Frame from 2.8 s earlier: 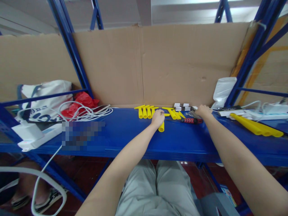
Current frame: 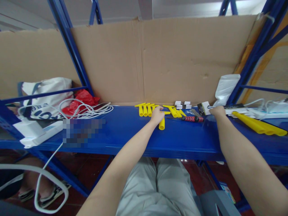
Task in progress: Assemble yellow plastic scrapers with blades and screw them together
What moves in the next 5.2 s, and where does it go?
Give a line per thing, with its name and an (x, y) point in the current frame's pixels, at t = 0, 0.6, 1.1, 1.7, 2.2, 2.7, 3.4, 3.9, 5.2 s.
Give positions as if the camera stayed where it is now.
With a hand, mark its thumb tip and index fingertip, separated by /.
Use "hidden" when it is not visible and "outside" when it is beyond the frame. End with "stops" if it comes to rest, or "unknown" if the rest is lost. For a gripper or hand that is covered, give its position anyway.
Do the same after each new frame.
assembled yellow scraper: (162, 122) (162, 121) (162, 121) (162, 121) (162, 121) (162, 121) (162, 121) (159, 115) (174, 112)
black and white card sleeve: (205, 109) (184, 98) (167, 105) (166, 110) (167, 109) (169, 103) (172, 102) (172, 100) (167, 104)
left hand: (161, 113)/(164, 109) (162, 110)/(165, 109) (159, 107)/(160, 109) (158, 109)/(158, 112) (158, 109)/(160, 112) (160, 108)/(160, 113) (166, 119)/(165, 120) (162, 112)/(162, 111) (156, 104)/(157, 105)
right hand: (210, 110)/(215, 109) (179, 105)/(179, 105) (169, 112)/(169, 110) (175, 114)/(177, 115) (175, 113)/(178, 112) (175, 106)/(179, 107) (177, 105)/(182, 106) (178, 103)/(183, 104) (176, 106)/(181, 106)

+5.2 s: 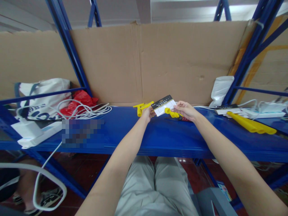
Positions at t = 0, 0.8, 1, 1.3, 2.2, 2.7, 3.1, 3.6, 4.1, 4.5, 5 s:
assembled yellow scraper: (171, 113) (172, 121) (172, 120) (173, 121) (175, 122) (176, 124) (176, 124) (180, 119) (187, 115) (231, 104) (243, 120)
black and white card sleeve: (164, 105) (165, 104) (165, 102) (163, 105) (161, 109) (161, 110) (162, 111) (170, 103) (177, 97) (211, 87) (236, 103)
left hand: (153, 105)/(155, 106) (159, 105)/(162, 105) (156, 100)/(163, 103) (160, 105)/(161, 106) (159, 110)/(160, 105) (158, 111)/(158, 104) (156, 109)/(155, 104) (156, 109)/(156, 106) (163, 115)/(167, 116) stops
right hand: (172, 106)/(177, 107) (171, 106)/(176, 107) (172, 106)/(176, 106) (171, 109)/(173, 107) (165, 115)/(166, 111) (167, 118)/(161, 117) (167, 118)/(162, 117) (173, 112)/(168, 108) (180, 106)/(176, 103) (215, 97)/(213, 94) (237, 112)/(234, 110)

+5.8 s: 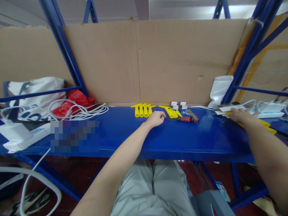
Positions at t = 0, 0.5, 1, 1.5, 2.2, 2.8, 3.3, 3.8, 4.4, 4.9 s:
assembled yellow scraper: (243, 123) (243, 120) (249, 118) stops
yellow scraper handle: (169, 112) (169, 112) (169, 112) (169, 112) (165, 112) (158, 112) (160, 113) (163, 113) (153, 118) (152, 118)
left hand: (161, 117)/(166, 118) (161, 117)/(166, 118) (160, 116)/(164, 116) (160, 116)/(164, 116) (162, 112)/(163, 109) (159, 110)/(159, 109) (162, 115)/(164, 112) (161, 117)/(162, 114) (161, 116)/(159, 115) (161, 117)/(159, 115)
right hand: (229, 111)/(231, 110) (227, 111)/(228, 111) (198, 101)/(198, 104) (171, 116)/(169, 112) (168, 112)/(165, 110) (161, 117)/(161, 118) (175, 103)/(174, 102) (173, 108)/(170, 108) (172, 115)/(169, 117) (185, 119)/(180, 119)

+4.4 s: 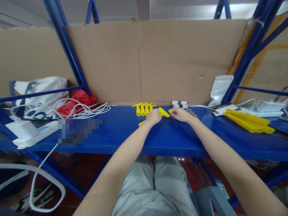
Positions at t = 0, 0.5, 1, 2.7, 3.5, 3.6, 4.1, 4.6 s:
red and black screwdriver: (189, 118) (188, 119) (206, 119) stops
metal scraper blade: hidden hidden hidden (192, 113) (167, 112) (167, 112) (166, 110) (168, 109)
left hand: (162, 115)/(160, 114) (161, 116)/(160, 114) (162, 116)/(160, 115) (162, 116)/(159, 114) (162, 116)/(160, 114) (162, 116)/(160, 113) (163, 114)/(164, 108) (163, 114)/(166, 109)
right hand: (172, 114)/(170, 116) (186, 117)/(180, 118) (194, 111)/(194, 112) (191, 110)/(193, 111) (173, 113)/(175, 113) (173, 114)/(174, 114) (171, 115)/(173, 114) (169, 114)/(171, 114)

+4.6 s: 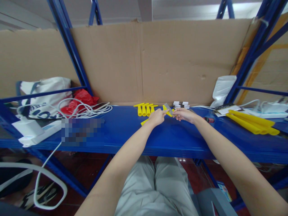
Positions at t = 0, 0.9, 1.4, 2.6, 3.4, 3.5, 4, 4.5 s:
metal scraper blade: (169, 110) (171, 112) (171, 112) (171, 117) (172, 116) (172, 116) (173, 118) hidden
yellow plastic clamp plate: hidden hidden (180, 112) (181, 111) (177, 112) (176, 110) (173, 113) (173, 115)
left hand: (165, 114)/(167, 109) (166, 116)/(169, 111) (166, 115)/(169, 111) (166, 119)/(169, 115) (167, 118)/(168, 111) (167, 118)/(168, 111) (168, 119)/(167, 114) (168, 118)/(168, 114)
right hand: (171, 114)/(173, 115) (171, 115)/(174, 115) (182, 111)/(180, 112) (185, 114)/(185, 112) (178, 109)/(177, 108) (176, 110)/(176, 109) (170, 111)/(174, 113) (169, 111)/(173, 114)

